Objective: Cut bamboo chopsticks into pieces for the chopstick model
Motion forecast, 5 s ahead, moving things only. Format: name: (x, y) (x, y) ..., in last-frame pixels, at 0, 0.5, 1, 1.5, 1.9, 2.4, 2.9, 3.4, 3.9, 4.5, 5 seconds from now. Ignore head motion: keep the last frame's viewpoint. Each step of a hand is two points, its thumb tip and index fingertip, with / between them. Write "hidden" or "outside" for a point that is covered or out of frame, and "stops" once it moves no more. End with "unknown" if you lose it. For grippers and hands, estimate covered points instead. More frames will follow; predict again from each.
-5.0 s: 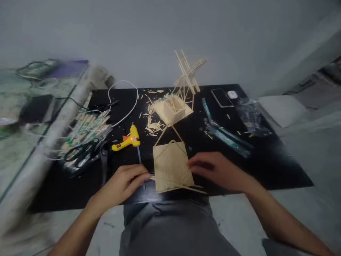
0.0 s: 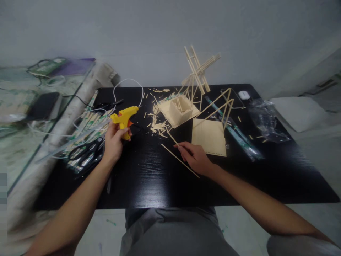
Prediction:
yellow hot glue gun: (124, 117) (126, 121) (138, 125) stops
black cutting shears: (109, 182) (109, 182) (109, 182) (109, 182) (109, 182) (109, 182) (102, 159) (163, 127) (161, 134) stops
bamboo chopstick: (180, 148) (180, 149) (181, 150) (180, 151) (181, 149) (185, 148) (185, 147) (190, 149) (184, 140) (179, 133) (179, 135)
left hand: (129, 129)/(125, 122) (136, 128)/(130, 126) (134, 135)/(133, 123) (134, 135)/(134, 126) (114, 156)/(99, 161) (105, 177)/(94, 164) (95, 170)/(90, 165) (160, 135)/(156, 135) (158, 142)/(158, 136) (156, 142)/(155, 139) (157, 144)/(156, 141)
right hand: (179, 147)/(173, 148) (178, 148)/(174, 149) (178, 148)/(174, 149) (178, 148)/(174, 150) (179, 148)/(174, 145) (183, 145)/(178, 144) (181, 141)/(178, 145) (184, 144)/(179, 139) (178, 137)/(173, 140) (172, 133)/(174, 140) (170, 133)/(168, 138)

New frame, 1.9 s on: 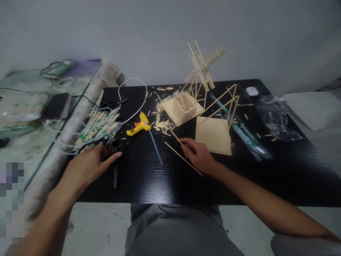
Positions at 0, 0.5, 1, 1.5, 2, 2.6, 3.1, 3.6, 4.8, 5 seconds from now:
black cutting shears: (115, 154) (115, 154) (105, 154) (164, 125) (166, 133) (168, 132) (167, 134) stops
bamboo chopstick: (184, 147) (188, 146) (188, 145) (193, 147) (187, 138) (182, 131) (182, 132) stops
left hand: (119, 153)/(106, 157) (112, 173)/(101, 160) (102, 166)/(97, 161) (163, 132)/(159, 133) (161, 139)/(161, 134) (159, 140)/(159, 136) (160, 142)/(159, 139) (161, 141)/(160, 137) (157, 142)/(155, 141) (157, 141)/(157, 140)
right hand: (182, 146)/(177, 142) (186, 143)/(181, 142) (184, 139)/(181, 142) (187, 142)/(183, 137) (181, 135)/(176, 138) (175, 131)/(177, 138) (173, 131)/(171, 136) (173, 132)/(168, 136) (170, 132)/(174, 136) (170, 133)/(175, 139)

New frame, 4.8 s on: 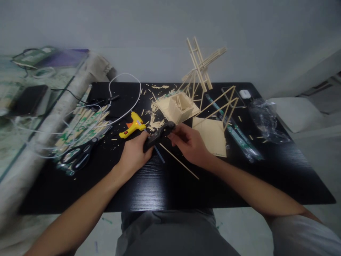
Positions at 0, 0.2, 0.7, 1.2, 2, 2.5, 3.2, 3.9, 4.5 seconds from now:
black cutting shears: (159, 134) (159, 136) (157, 138) (158, 136) (158, 136) (158, 133) (151, 129) (142, 123) (146, 125)
bamboo chopstick: (178, 135) (178, 136) (177, 140) (178, 139) (180, 140) (180, 139) (198, 152) (188, 164) (184, 166)
bamboo chopstick: (179, 161) (179, 161) (179, 161) (179, 161) (179, 161) (179, 161) (179, 161) (179, 161) (175, 166)
left hand: (151, 143)/(149, 143) (151, 143)/(151, 142) (150, 144)/(154, 139) (151, 143)/(150, 144) (150, 143)/(153, 141) (162, 146)/(154, 155) (159, 142)/(149, 153) (156, 134)/(144, 146) (154, 135)/(148, 141)
right hand: (166, 134)/(170, 138) (167, 135)/(172, 142) (166, 138)/(172, 148) (167, 134)/(169, 144) (167, 135)/(169, 146) (168, 130)/(168, 140) (176, 123)/(178, 123) (170, 147)/(168, 143) (167, 150)/(170, 152)

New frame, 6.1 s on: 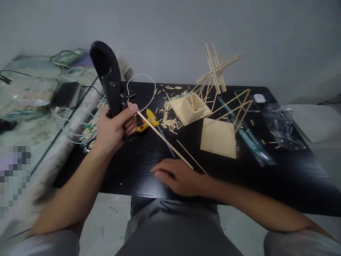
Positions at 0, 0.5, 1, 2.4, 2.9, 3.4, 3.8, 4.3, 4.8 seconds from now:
black cutting shears: (111, 85) (105, 88) (113, 98) (142, 117) (146, 120) (160, 112) (168, 125) stops
bamboo chopstick: (163, 138) (156, 140) (159, 141) (161, 161) (169, 162) (182, 119) (191, 118) (188, 120) (187, 120)
left hand: (142, 106)/(136, 114) (135, 107)/(128, 113) (137, 112)/(132, 118) (156, 128)/(150, 133) (160, 132)/(155, 137) (166, 122)/(164, 119) (167, 130)/(165, 123) (167, 133)/(166, 127) (168, 134)/(166, 128)
right hand: (156, 175)/(151, 175) (130, 213)/(123, 191) (159, 204)/(151, 198) (179, 192)/(180, 193) (180, 136)/(176, 128) (179, 118)/(176, 121) (180, 119)/(180, 124) (177, 121)/(179, 127) (176, 122)/(179, 125)

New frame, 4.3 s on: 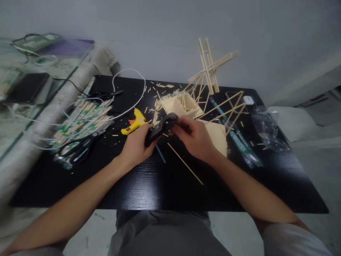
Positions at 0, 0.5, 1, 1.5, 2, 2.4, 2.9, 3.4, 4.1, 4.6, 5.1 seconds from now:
black cutting shears: (160, 129) (161, 128) (162, 128) (162, 130) (162, 130) (162, 130) (161, 130) (156, 127) (162, 128) (162, 129) (153, 123)
bamboo chopstick: (178, 127) (179, 126) (179, 127) (180, 128) (180, 128) (181, 128) (181, 129) (183, 136) (188, 138) (189, 138) (180, 127)
left hand: (157, 136)/(156, 129) (157, 137)/(156, 131) (155, 140)/(155, 136) (154, 139)/(155, 132) (152, 140)/(154, 137) (156, 139)/(158, 133) (154, 141)/(155, 138) (163, 140)/(159, 144) (154, 138)/(154, 129) (153, 139)/(153, 130) (157, 133)/(153, 136)
right hand: (167, 124)/(170, 130) (166, 126)/(169, 129) (167, 124)/(170, 131) (168, 125)/(173, 137) (169, 126)/(173, 139) (169, 125)/(172, 139) (170, 124)/(172, 137) (170, 123)/(168, 133) (170, 121)/(176, 135) (170, 121)/(177, 136) (173, 121)/(169, 125)

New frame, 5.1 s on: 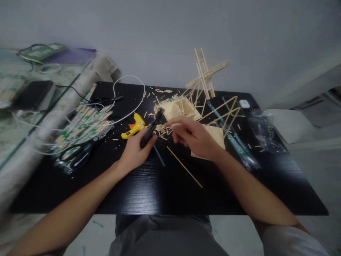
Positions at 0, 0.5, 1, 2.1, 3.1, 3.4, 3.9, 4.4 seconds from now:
black cutting shears: (152, 127) (153, 127) (154, 128) (155, 130) (153, 131) (154, 131) (149, 129) (144, 123)
bamboo chopstick: (184, 167) (184, 167) (184, 167) (165, 154) (164, 149) (164, 149) (153, 153) (178, 155)
bamboo chopstick: (178, 131) (170, 160) (153, 164) (162, 156) (162, 150) (162, 150) (153, 153) (178, 155)
left hand: (156, 137)/(153, 139) (162, 139)/(156, 143) (164, 146)/(160, 144) (168, 149)/(162, 143) (168, 149)/(159, 146) (168, 150)/(160, 147) (161, 143)/(159, 143) (158, 135)/(154, 136)
right hand: (171, 126)/(167, 129) (165, 136)/(171, 135) (166, 147)/(171, 139) (162, 142)/(165, 135) (163, 137)/(167, 121) (165, 137)/(168, 119) (165, 147)/(153, 144) (180, 158)/(178, 156)

